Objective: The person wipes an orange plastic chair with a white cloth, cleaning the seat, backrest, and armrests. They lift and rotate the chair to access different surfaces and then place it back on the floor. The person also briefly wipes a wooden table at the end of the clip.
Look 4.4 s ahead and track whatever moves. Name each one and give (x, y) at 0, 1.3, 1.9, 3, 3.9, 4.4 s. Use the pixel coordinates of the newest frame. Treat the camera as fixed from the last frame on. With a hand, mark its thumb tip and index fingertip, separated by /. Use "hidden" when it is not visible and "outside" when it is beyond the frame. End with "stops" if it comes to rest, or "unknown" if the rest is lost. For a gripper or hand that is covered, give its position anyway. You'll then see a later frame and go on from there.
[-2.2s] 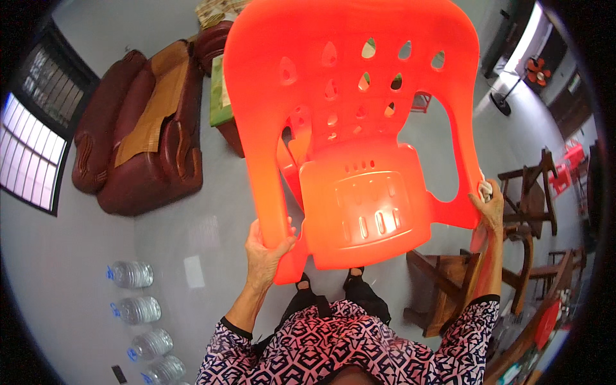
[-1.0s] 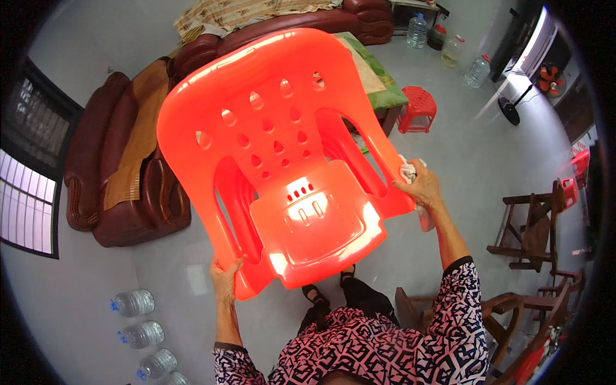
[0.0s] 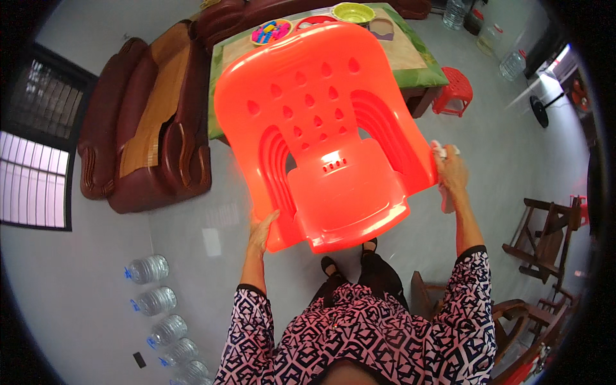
orange plastic armchair: (325, 146) (341, 185) (255, 205) hidden (179, 216) (179, 218)
stack of orange plastic chairs: (327, 156) (332, 191) (243, 217) hidden (161, 227) (161, 224)
white cloth: (442, 156) hidden hidden (196, 112) (107, 200) (191, 152)
right hand: (433, 150)/(443, 153) (412, 174)/(416, 179) (330, 164)/(340, 162) (188, 113)/(202, 102) (118, 206)/(102, 200) (184, 139)/(185, 127)

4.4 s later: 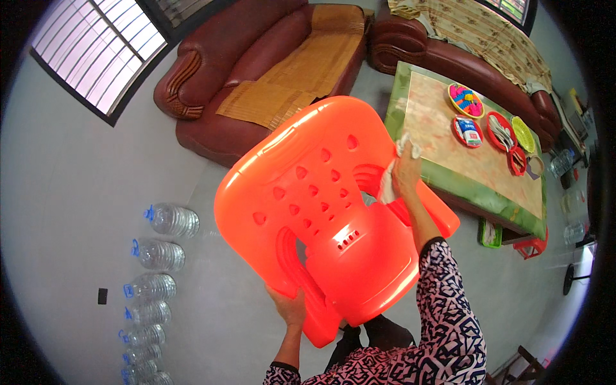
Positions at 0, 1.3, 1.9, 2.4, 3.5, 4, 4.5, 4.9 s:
orange plastic armchair: (332, 219) (339, 222) (338, 223) (335, 221) (330, 224) (335, 218) (336, 223) (348, 234)
stack of orange plastic chairs: (335, 223) (341, 227) (341, 228) (337, 228) (335, 230) (338, 224) (339, 229) (351, 240)
white cloth: (397, 166) (405, 170) (441, 202) (343, 128) (330, 188) (298, 171) (250, 190) (281, 248)
left hand: (300, 287)/(268, 278) (289, 286)/(260, 275) (291, 284)/(259, 274) (294, 288)/(262, 279) (297, 288)/(266, 281) (300, 286)/(267, 280) (305, 282)/(271, 276) (281, 281)/(295, 265)
right hand: (401, 149)/(406, 138) (405, 184)/(405, 166) (437, 211)/(439, 196) (329, 145)/(338, 123) (328, 201)/(322, 186) (301, 188)/(290, 172) (265, 207)/(246, 198) (289, 263)/(273, 263)

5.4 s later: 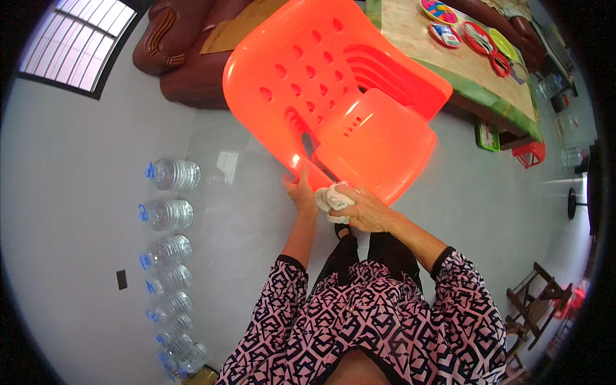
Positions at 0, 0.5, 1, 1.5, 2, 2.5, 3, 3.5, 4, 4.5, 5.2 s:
orange plastic armchair: (337, 108) (360, 110) (373, 115) (386, 135) (427, 232) hidden hidden hidden hidden hidden hidden
stack of orange plastic chairs: (341, 114) (363, 117) (376, 125) (385, 148) (427, 232) hidden hidden hidden hidden hidden hidden
white cloth: (334, 200) (352, 212) (324, 194) (413, 263) (414, 361) outside outside outside outside outside outside
left hand: (296, 166)/(291, 167) (361, 188)/(354, 174) (338, 180)/(330, 177) (341, 151)/(334, 140) (433, 274)/(438, 265) (420, 354)/(423, 350) outside outside outside outside outside
right hand: (350, 220)/(331, 216) (355, 205)/(354, 190) (322, 197)/(321, 193) (416, 264)/(420, 257) (416, 367)/(416, 360) outside outside outside outside outside outside

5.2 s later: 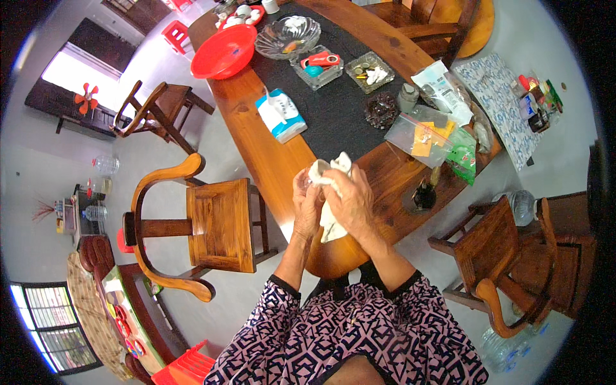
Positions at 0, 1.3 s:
white cloth: (332, 191) (312, 235)
small clear glass cup: (314, 177) (276, 233)
left hand: (320, 182)/(311, 168) (306, 239)/(286, 205)
right hand: (327, 184)/(328, 173) (307, 248)/(296, 228)

